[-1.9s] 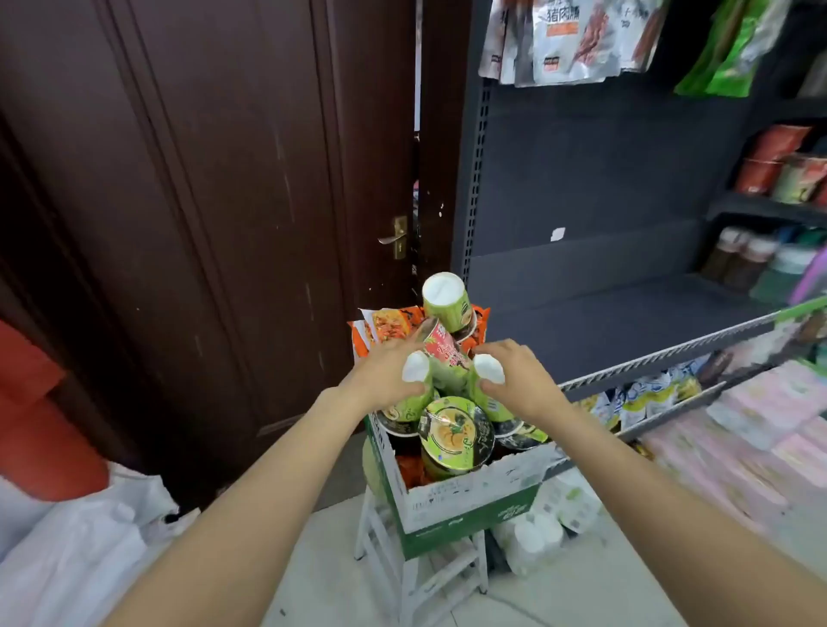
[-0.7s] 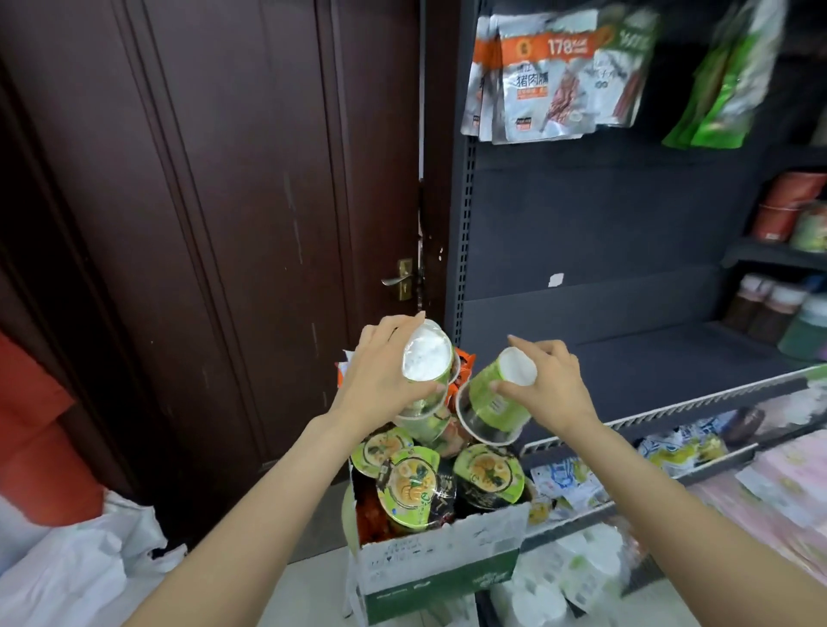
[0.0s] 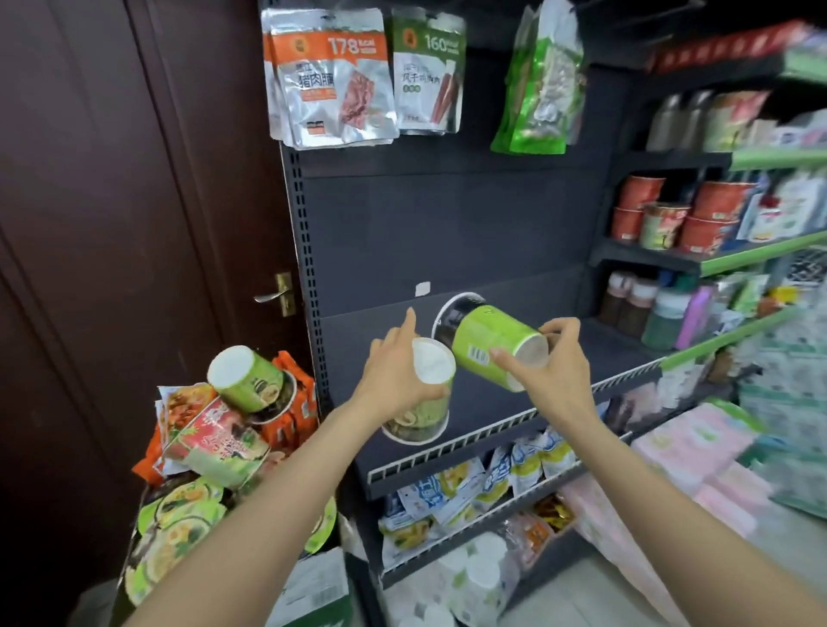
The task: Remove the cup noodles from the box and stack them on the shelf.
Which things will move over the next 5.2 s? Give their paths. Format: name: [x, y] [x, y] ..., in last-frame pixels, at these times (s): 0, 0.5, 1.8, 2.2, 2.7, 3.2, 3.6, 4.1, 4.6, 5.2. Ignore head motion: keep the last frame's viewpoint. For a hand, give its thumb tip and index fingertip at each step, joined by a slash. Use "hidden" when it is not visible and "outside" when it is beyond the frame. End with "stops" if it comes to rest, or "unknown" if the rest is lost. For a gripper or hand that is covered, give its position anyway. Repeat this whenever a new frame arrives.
green cup noodles: [421, 392] [495, 324] [554, 296] [559, 300] [565, 304] [568, 295] [568, 279] [575, 274] [576, 282] [577, 281]
green cup noodles: [488, 341] [546, 293] [580, 297] [574, 308] [575, 317] [574, 309] [577, 316] stops
left hand: [451, 388]/[410, 304] [514, 318]/[525, 266] [575, 284]/[559, 261] [578, 288]/[562, 267] [586, 295]/[568, 274] [588, 285]/[571, 264] [590, 269]/[576, 246] [590, 258]/[571, 242] [585, 266]/[565, 262] [578, 256]/[571, 253]
right hand: [491, 349]/[537, 330] [545, 323]/[570, 249] [581, 297]/[593, 277] [577, 309]/[588, 292] [586, 319]/[585, 301] [587, 301]/[581, 287] [592, 270]/[587, 273] [594, 261]/[590, 253] [590, 273]/[584, 267] [591, 259]/[583, 256]

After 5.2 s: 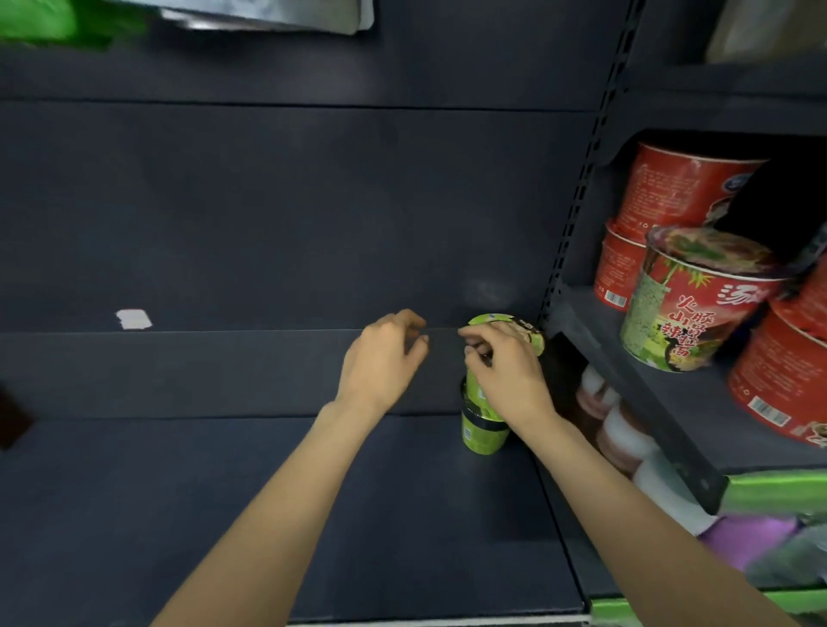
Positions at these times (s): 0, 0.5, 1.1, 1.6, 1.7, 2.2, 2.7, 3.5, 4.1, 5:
left hand: [421, 332]/[421, 319] [54, 406]/[67, 387] outside outside outside outside outside outside outside outside
right hand: [468, 345]/[457, 329] [179, 395]/[167, 385] outside outside outside outside outside outside outside outside

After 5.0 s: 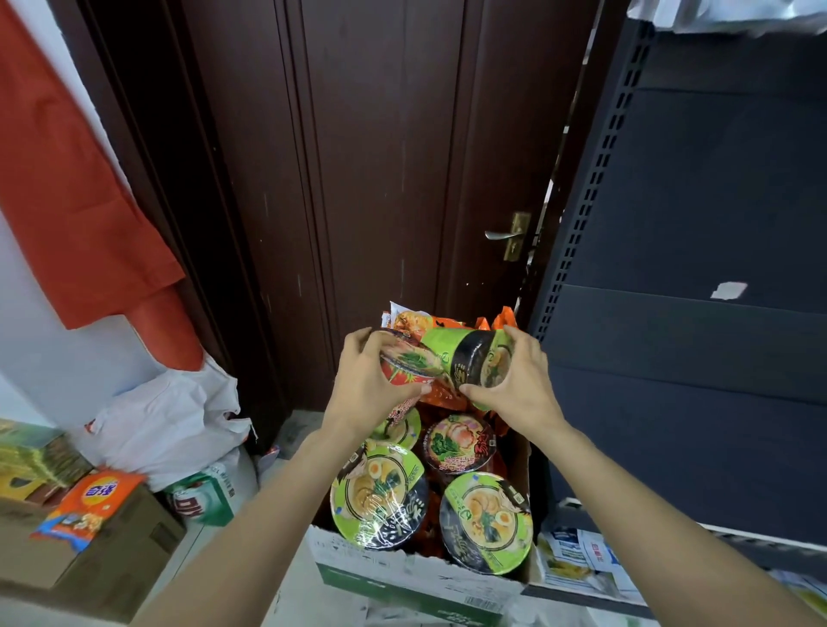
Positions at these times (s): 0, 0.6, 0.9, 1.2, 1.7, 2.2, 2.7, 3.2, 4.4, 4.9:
green cup noodles: [468, 359] [769, 374] outside outside outside outside outside stops
red and green cup noodles: [406, 375] [680, 363] outside outside outside outside outside outside outside outside
left hand: [431, 386]/[400, 337] [718, 399]/[685, 327] outside outside outside outside outside outside outside [701, 451]/[688, 438]
right hand: [458, 384]/[504, 321] [738, 395]/[782, 326] outside outside outside outside outside outside outside [783, 457]/[751, 436]

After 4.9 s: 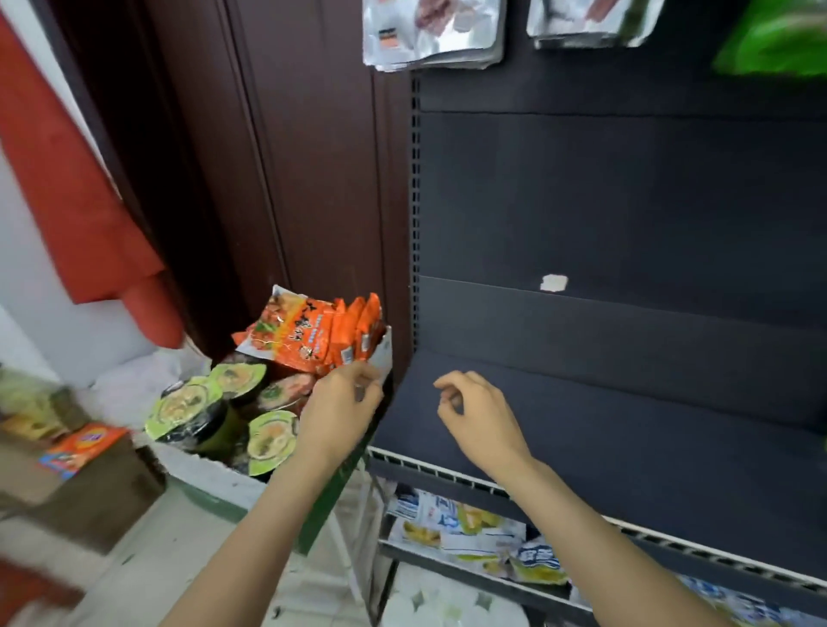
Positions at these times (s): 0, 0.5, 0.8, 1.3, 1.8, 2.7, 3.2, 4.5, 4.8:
green cup noodles: [191, 416] [177, 391] [153, 400] [116, 393] [111, 390] [583, 423] [782, 384] outside outside
green cup noodles: [273, 442] [273, 442] [265, 444] [262, 440] [254, 429] [699, 483] outside [816, 429] [816, 429]
left hand: [375, 381]/[379, 374] [220, 403]/[198, 369] [197, 442]/[198, 377] [179, 433]/[186, 385] [177, 425]/[181, 381] [624, 448]/[602, 379] [813, 403]/[773, 353] outside outside
right hand: [445, 393]/[433, 378] [278, 400]/[282, 375] [260, 426]/[271, 402] [232, 462]/[269, 423] [220, 445]/[263, 402] [657, 484]/[715, 439] [822, 432]/outside outside outside

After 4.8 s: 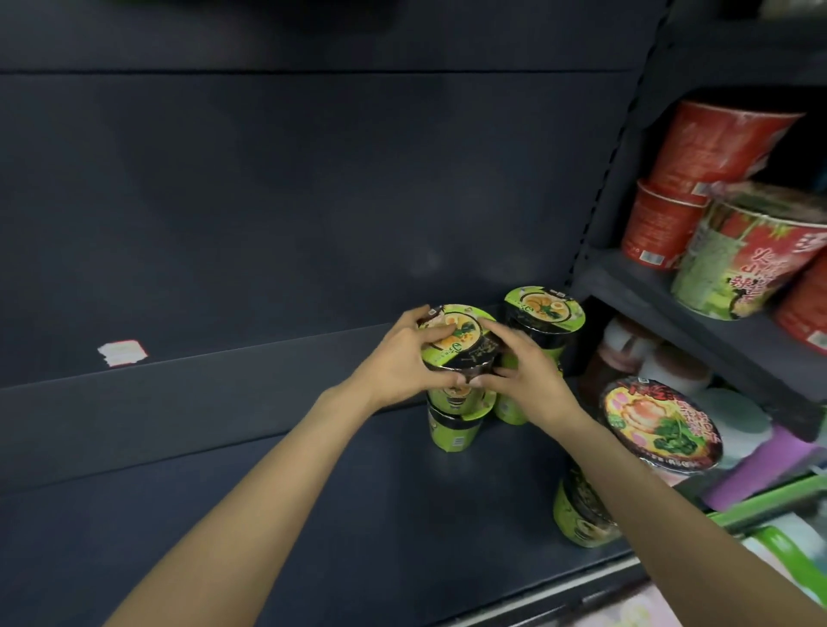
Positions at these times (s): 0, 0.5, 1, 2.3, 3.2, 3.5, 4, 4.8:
green cup noodles: hidden hidden hidden outside outside outside hidden [253, 537]
red and green cup noodles: hidden hidden hidden outside outside outside outside [446, 506]
left hand: [463, 379]/[453, 325] [463, 374]/[458, 323] [345, 386]/[344, 364] outside outside outside outside [310, 522]/[305, 444]
right hand: [469, 380]/[477, 318] [495, 376]/[489, 325] [387, 396]/[362, 369] outside outside outside outside [399, 537]/[462, 479]

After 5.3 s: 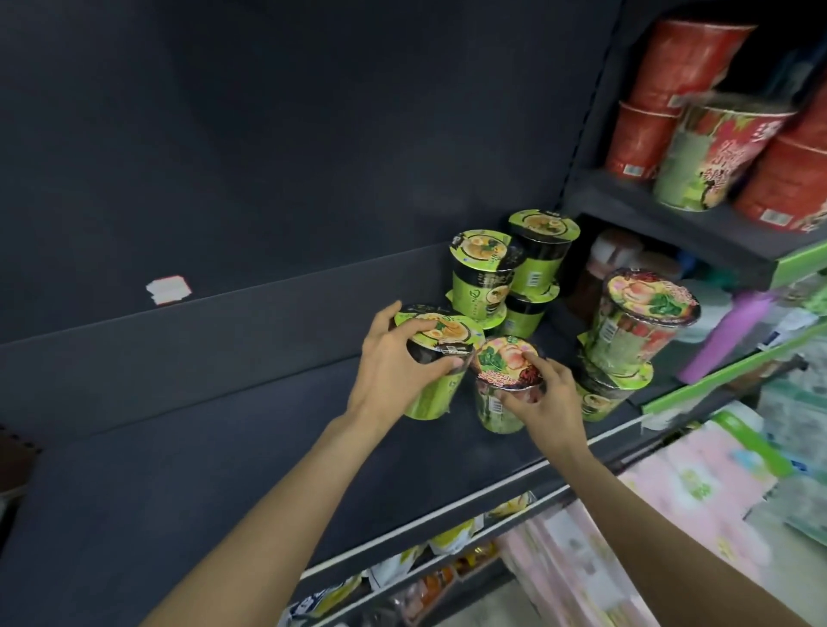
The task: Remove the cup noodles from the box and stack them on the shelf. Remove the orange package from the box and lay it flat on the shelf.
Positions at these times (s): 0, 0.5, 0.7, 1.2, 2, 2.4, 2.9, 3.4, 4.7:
green cup noodles: [435, 361] [500, 382] [543, 367] [548, 343] [539, 378] hidden hidden hidden hidden
red and green cup noodles: [507, 383] [509, 387] [510, 401] [510, 401] [510, 401] hidden hidden hidden hidden
left hand: [459, 359]/[435, 318] [512, 376]/[477, 335] [553, 359]/[516, 316] [534, 353]/[524, 308] [185, 475]/[187, 450] outside outside outside outside
right hand: [499, 395]/[525, 352] [529, 401]/[531, 340] [534, 389]/[537, 306] [532, 364]/[542, 293] [294, 443]/[271, 418] outside outside outside outside

